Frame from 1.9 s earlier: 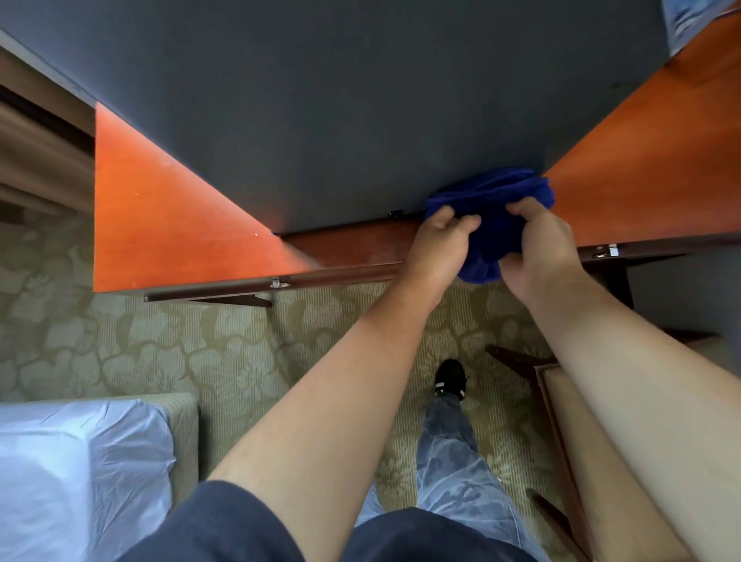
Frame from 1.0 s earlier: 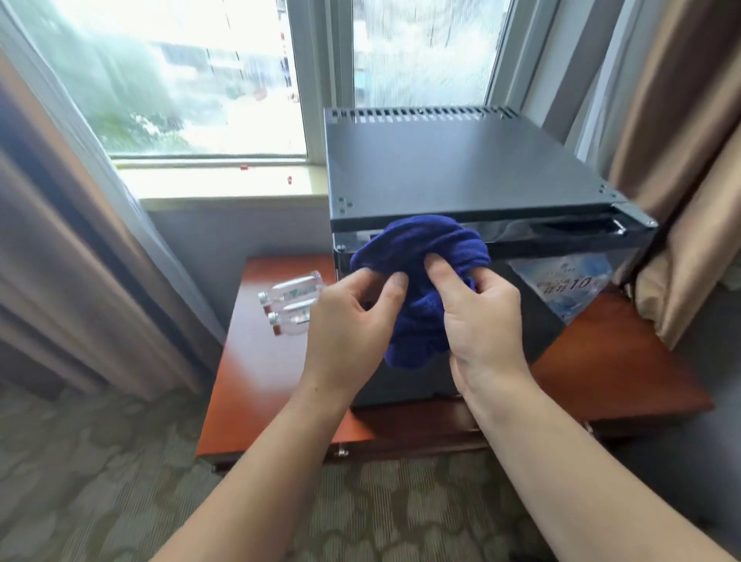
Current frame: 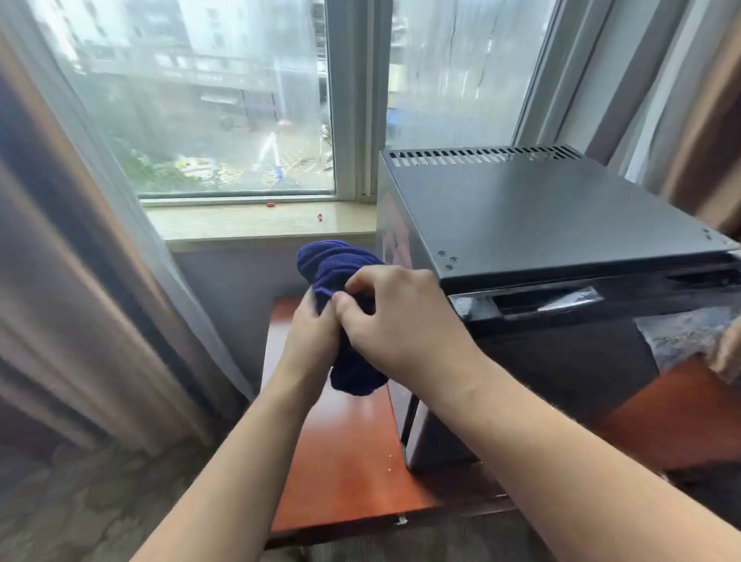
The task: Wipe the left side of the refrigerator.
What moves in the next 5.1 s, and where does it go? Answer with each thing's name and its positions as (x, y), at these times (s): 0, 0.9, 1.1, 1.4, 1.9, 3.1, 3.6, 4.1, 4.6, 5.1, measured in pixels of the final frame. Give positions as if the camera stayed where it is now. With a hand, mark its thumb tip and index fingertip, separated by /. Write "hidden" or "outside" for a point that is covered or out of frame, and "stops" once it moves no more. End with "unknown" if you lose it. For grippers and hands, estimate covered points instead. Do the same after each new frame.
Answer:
blue cloth: (342, 295) (380, 226) (377, 207) (370, 190) (414, 326) (369, 156) (362, 262) (363, 290) (382, 255) (398, 273)
left hand: (348, 294)/(356, 289) (385, 236)/(389, 228) (382, 212)/(387, 208) (374, 197)/(382, 195) (421, 353)/(427, 336) (380, 176)/(381, 161) (367, 278)/(367, 272) (357, 285)/(359, 289) (380, 244)/(378, 262) (387, 269)/(383, 267)
right hand: (338, 291)/(343, 293) (379, 191)/(367, 187) (376, 189)/(368, 175) (392, 182)/(380, 172) (401, 235)/(386, 226) (381, 186)/(372, 184) (360, 272)/(359, 275) (360, 292)/(367, 300) (374, 255)/(387, 260) (391, 288)/(407, 293)

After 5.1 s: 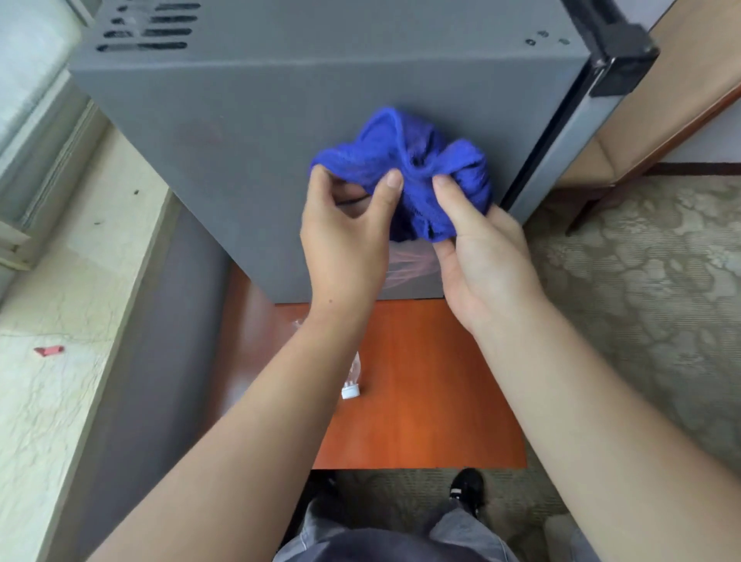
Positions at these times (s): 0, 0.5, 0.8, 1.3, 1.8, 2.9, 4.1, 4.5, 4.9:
blue cloth: (405, 172) (441, 286) (440, 299) (509, 203) (532, 160) (493, 272) (466, 283) (408, 298) (364, 300)
left hand: (395, 184)/(373, 196) (434, 281)/(424, 289) (432, 292)/(425, 299) (485, 197)/(481, 216) (503, 164)/(493, 177) (477, 271)/(471, 280) (454, 279)/(441, 294) (389, 295)/(394, 299) (344, 301)/(349, 299)
right hand: (435, 188)/(432, 177) (448, 283)/(456, 278) (446, 295)/(454, 290) (526, 191)/(528, 184) (558, 149)/(553, 147) (498, 263)/(505, 255) (474, 276)/(480, 272) (419, 293)/(425, 287) (376, 297)/(381, 291)

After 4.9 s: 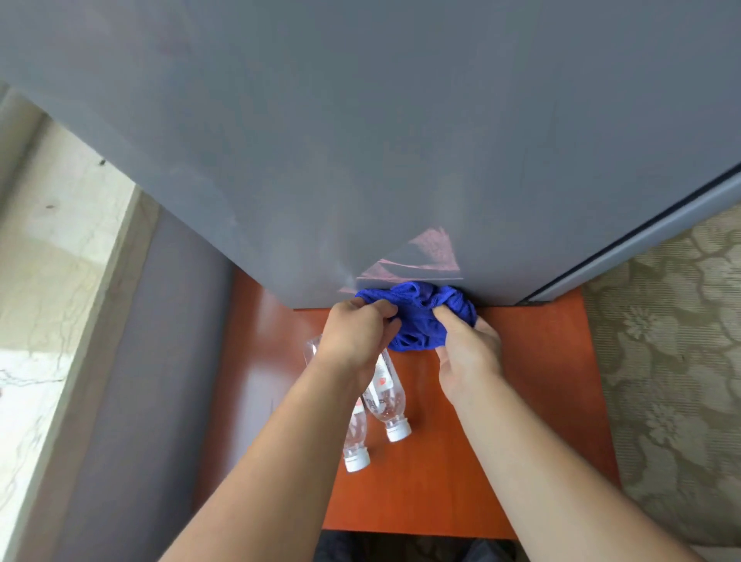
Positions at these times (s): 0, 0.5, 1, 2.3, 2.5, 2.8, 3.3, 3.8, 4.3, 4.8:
blue cloth: (417, 313) (319, 304) (119, 132) (418, 312) (408, 307) (346, 265) outside (299, 283) (319, 314) (384, 274)
left hand: (391, 314)/(397, 312) (292, 310)/(299, 299) (21, 103)/(54, 89) (394, 312)/(390, 306) (376, 307)/(378, 299) (302, 260)/(303, 247) outside (266, 282)/(266, 274) (294, 316)/(294, 306) (344, 282)/(349, 278)
right hand: (432, 308)/(439, 300) (331, 299)/(342, 288) (136, 104)/(182, 108) (431, 305)/(442, 302) (421, 298)/(432, 295) (372, 253)/(388, 251) outside (318, 276)/(328, 262) (335, 310)/(347, 298) (413, 254)/(423, 239)

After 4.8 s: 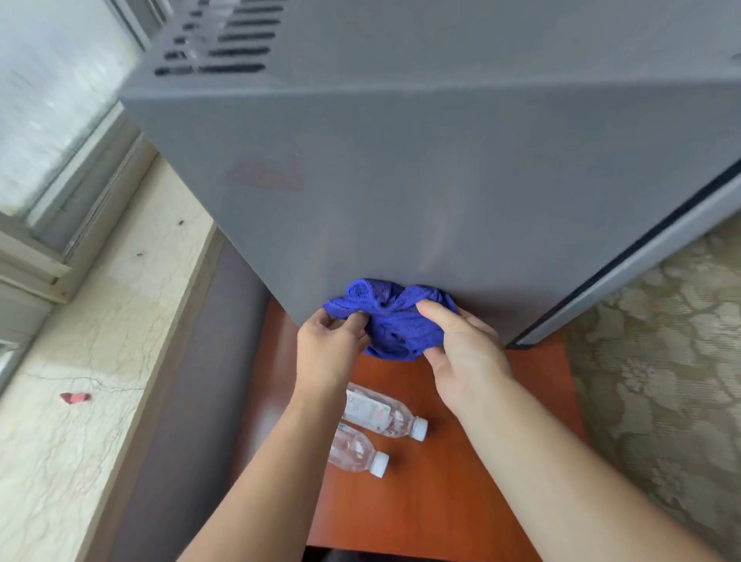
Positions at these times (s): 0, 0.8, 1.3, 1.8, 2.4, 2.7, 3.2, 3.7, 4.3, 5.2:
blue cloth: (391, 316) (434, 253) (470, 348) (552, 345) (508, 325) (406, 307) (266, 233) (420, 151) outside (569, 308)
left hand: (361, 321)/(365, 318) (389, 252)/(393, 253) (446, 354)/(447, 353) (526, 351)/(533, 343) (471, 327)/(477, 317) (367, 309)/(375, 294) (218, 226)/(229, 210) (372, 115)/(355, 149) outside/(715, 180) (545, 291)/(552, 290)
right hand: (413, 302)/(421, 291) (481, 246)/(483, 230) (495, 342)/(503, 329) (578, 335)/(588, 322) (532, 314)/(541, 306) (427, 296)/(440, 289) (295, 208)/(326, 200) (505, 135)/(521, 134) outside (607, 290)/(581, 287)

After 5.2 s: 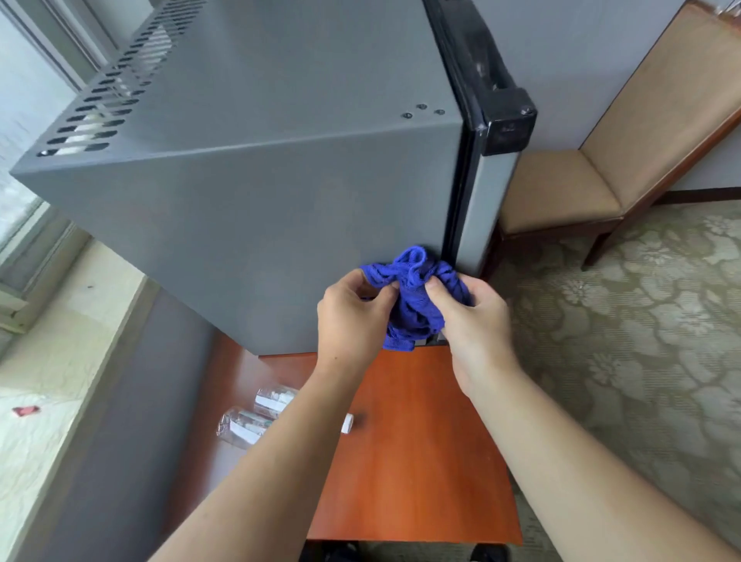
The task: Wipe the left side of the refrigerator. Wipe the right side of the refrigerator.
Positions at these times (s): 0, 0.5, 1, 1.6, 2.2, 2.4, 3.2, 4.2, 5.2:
blue cloth: (413, 295) (462, 175) (462, 275) (436, 340) (409, 346) (351, 349) (285, 332) (382, 217) (116, 182)
left hand: (393, 283)/(398, 282) (421, 160)/(417, 178) (444, 265)/(446, 260) (417, 335)/(424, 331) (387, 342)/(391, 356) (336, 344)/(340, 352) (261, 330)/(271, 345) (351, 222)/(359, 207) (72, 177)/(89, 171)
right hand: (428, 277)/(433, 278) (481, 166)/(509, 134) (475, 266)/(489, 253) (435, 331)/(455, 326) (417, 342)/(417, 338) (363, 350)/(359, 341) (300, 331)/(301, 327) (396, 198)/(398, 202) (130, 179)/(145, 185)

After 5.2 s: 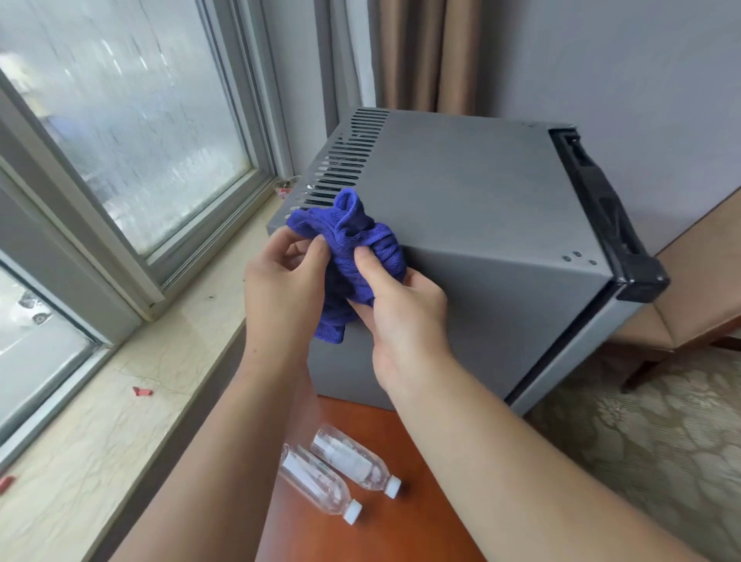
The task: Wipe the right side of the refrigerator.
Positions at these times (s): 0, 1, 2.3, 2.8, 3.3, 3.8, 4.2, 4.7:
blue cloth: (345, 255) (600, 357) (623, 244) (585, 183) (575, 157) (613, 204) (648, 280) (619, 228)
left hand: (324, 247)/(333, 245) (574, 347)/(590, 355) (616, 183)/(613, 207) (584, 130)/(576, 153) (564, 115)/(561, 132) (583, 162)/(579, 181) (618, 220)/(609, 246) (597, 176)/(602, 203)
right hand: (357, 256)/(357, 259) (616, 353)/(598, 353) (652, 181)/(628, 205) (613, 134)/(604, 131) (598, 126)/(565, 118) (662, 155)/(581, 157) (673, 237)/(602, 210) (634, 190)/(581, 167)

